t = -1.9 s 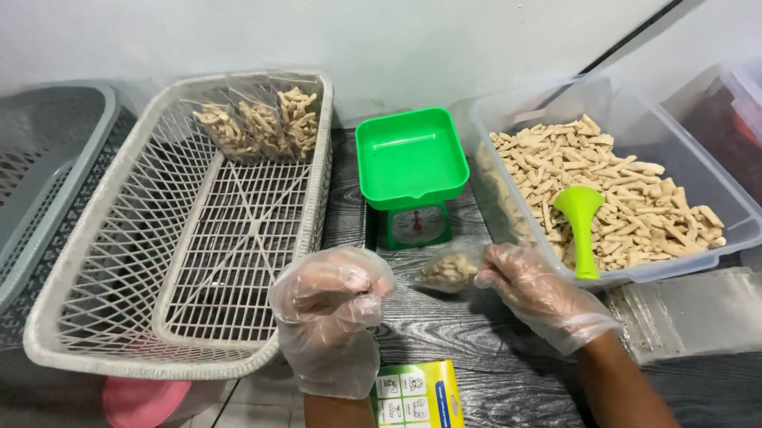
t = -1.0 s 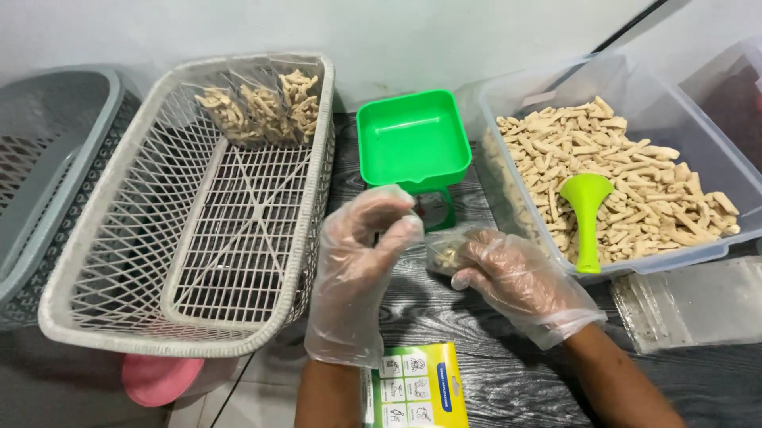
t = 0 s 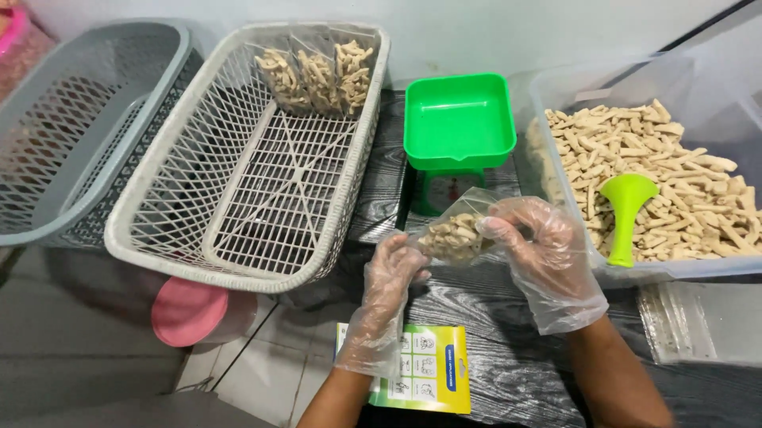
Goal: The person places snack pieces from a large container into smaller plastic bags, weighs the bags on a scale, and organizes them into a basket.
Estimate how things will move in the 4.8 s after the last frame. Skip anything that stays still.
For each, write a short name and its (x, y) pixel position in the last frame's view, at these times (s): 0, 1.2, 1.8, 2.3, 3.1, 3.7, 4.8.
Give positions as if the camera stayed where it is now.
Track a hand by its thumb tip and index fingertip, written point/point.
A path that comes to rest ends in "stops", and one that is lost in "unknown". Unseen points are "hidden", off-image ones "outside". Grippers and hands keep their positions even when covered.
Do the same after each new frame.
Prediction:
small clear plastic bag of snack sticks: (455, 234) (480, 236) (482, 237) (487, 242) (491, 243) (466, 231) (480, 238)
left hand: (423, 255)/(406, 235) (447, 253)/(448, 236) (450, 255)/(460, 241) (475, 279)/(463, 268) (495, 279)/(483, 269) (489, 243)/(459, 206) (508, 270)/(484, 211)
right hand: (476, 220)/(491, 230) (520, 221)/(522, 218) (517, 222)/(516, 213) (519, 214)/(522, 220) (511, 221)/(518, 227) (471, 229)/(471, 214) (494, 243)/(488, 202)

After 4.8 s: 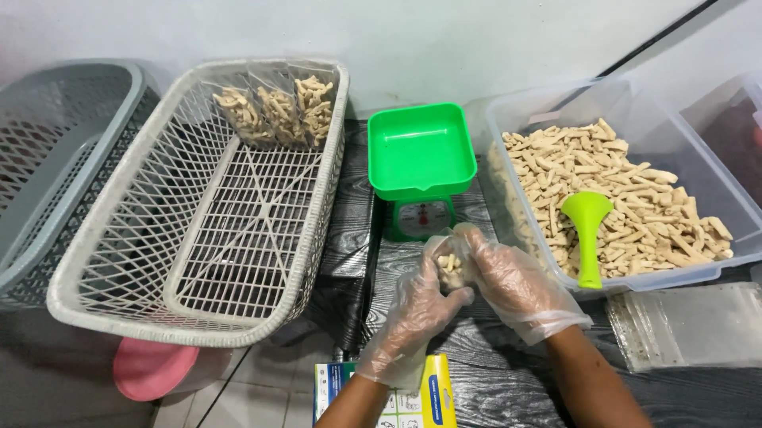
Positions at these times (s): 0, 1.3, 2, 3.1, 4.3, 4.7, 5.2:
small clear plastic bag of snack sticks: (450, 266) (451, 268) (500, 247) (504, 256) (502, 250) (497, 258) (489, 268)
lime green plastic serving spoon: (587, 232) (587, 232) (627, 192) (642, 214) (603, 244) (650, 220) (620, 223)
left hand: (480, 298)/(452, 239) (486, 271)/(412, 242) (532, 263)/(489, 198) (528, 280)/(511, 218) (529, 269)/(517, 211) (513, 290)/(496, 235) (489, 302)/(498, 238)
right hand: (465, 270)/(455, 229) (573, 332)/(570, 244) (653, 183)/(631, 201) (716, 174)/(681, 189) (681, 313)/(660, 288) (691, 233)/(666, 229) (653, 195)/(628, 216)

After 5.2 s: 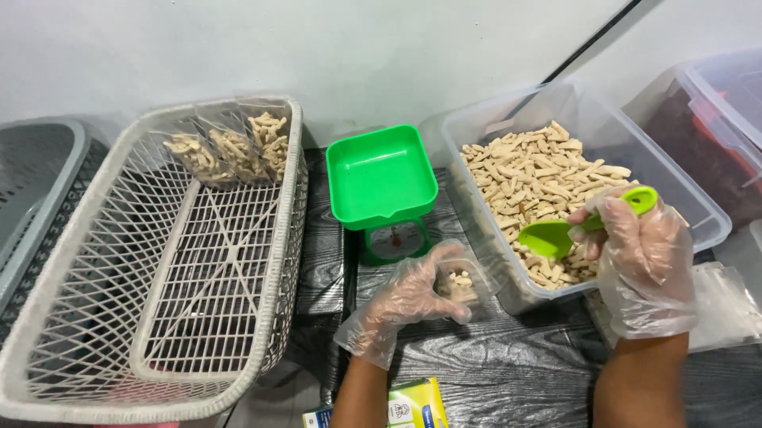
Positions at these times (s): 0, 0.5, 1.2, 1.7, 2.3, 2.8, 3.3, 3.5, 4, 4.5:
lime green plastic serving spoon: (577, 227) (594, 219) (598, 217) (596, 222) (592, 239) (603, 225) (583, 224) (589, 223) (600, 216) (601, 214)
right hand: (605, 196)/(585, 218) (648, 177)/(624, 199) (682, 171)/(653, 186) (741, 220)/(686, 214) (695, 302)/(658, 272) (640, 201)/(608, 217) (626, 181)/(593, 214) (653, 175)/(632, 197) (694, 168)/(649, 193) (712, 251)/(700, 212)

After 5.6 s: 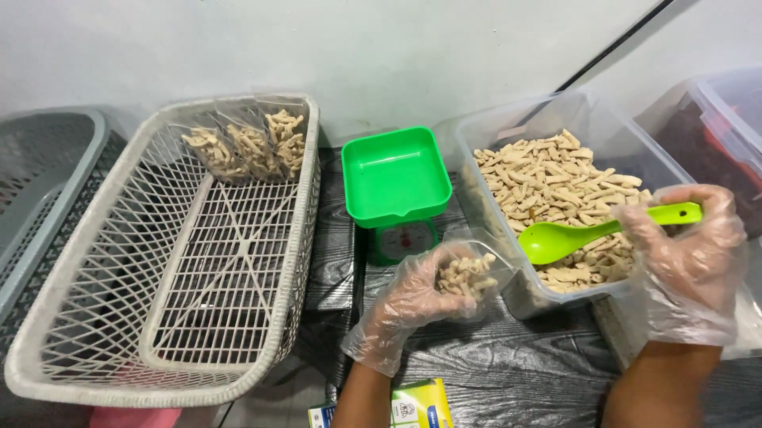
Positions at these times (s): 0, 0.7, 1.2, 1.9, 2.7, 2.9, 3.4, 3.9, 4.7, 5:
small clear plastic bag of snack sticks: (469, 276) (471, 277) (469, 280) (464, 286) (454, 305) (453, 278) (414, 177) (386, 159) stops
lime green plastic serving spoon: (598, 231) (607, 252) stops
left hand: (477, 309)/(477, 262) (476, 305)/(482, 257) (475, 303)/(493, 251) (469, 301)/(482, 254) (451, 300)/(454, 261) (440, 269)/(440, 248) (377, 165)/(368, 144) (355, 133)/(344, 113) (355, 126)/(349, 111) (360, 128)/(350, 111)
right hand: (624, 203)/(666, 202) (503, 279)/(504, 241) (493, 280)/(484, 257) (514, 263)/(496, 257) (469, 290)/(460, 277) (469, 254)/(465, 245) (412, 119)/(413, 103) (381, 115)/(374, 107) (412, 107)/(410, 96) (406, 117)/(404, 105)

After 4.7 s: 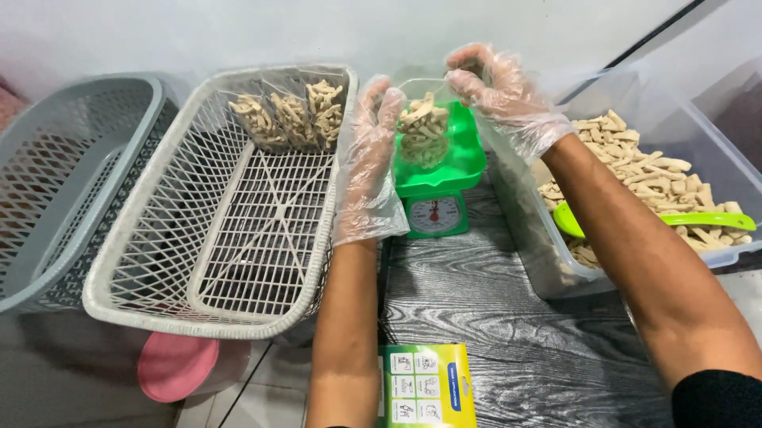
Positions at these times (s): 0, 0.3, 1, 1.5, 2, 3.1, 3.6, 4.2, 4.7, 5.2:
small clear plastic bag of snack sticks: (423, 125) (422, 126) (443, 148) (460, 263) (458, 267) (460, 266) (456, 265) (455, 264) (449, 294) (452, 304)
left hand: (394, 93)/(389, 80) (399, 96)/(389, 80) (435, 143)/(431, 111) (457, 251)/(454, 238) (448, 244)/(448, 239) (453, 249)/(445, 248) (438, 245)/(437, 246) (440, 245)/(440, 248) (452, 264)/(455, 244) (465, 276)/(476, 254)
right hand: (451, 78)/(450, 66) (445, 88)/(443, 75) (467, 108)/(466, 112) (473, 242)/(470, 239) (472, 249)/(476, 250) (469, 251)/(473, 247) (470, 252)/(476, 250) (467, 260)/(473, 255) (472, 295)/(448, 275) (464, 293)/(447, 276)

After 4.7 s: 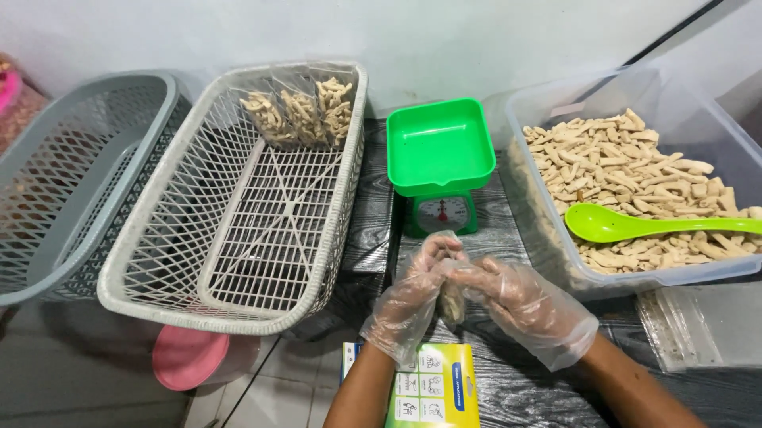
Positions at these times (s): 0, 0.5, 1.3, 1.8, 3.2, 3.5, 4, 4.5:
small clear plastic bag of snack sticks: (452, 295) (455, 305) (455, 294) (461, 287) (453, 296) (457, 302) (456, 302) (448, 312)
left hand: (457, 264)/(461, 244) (469, 277)/(481, 255) (454, 282)/(477, 279) (480, 287)/(477, 282) (453, 282)/(448, 284) (454, 280)/(449, 276) (444, 288)/(451, 284) (443, 291)/(452, 283)
right hand: (475, 296)/(452, 275) (467, 294)/(450, 277) (466, 286)/(464, 278) (479, 285)/(471, 269) (469, 294)/(474, 292) (472, 292)/(478, 293) (473, 295)/(480, 296) (477, 300)/(474, 295)

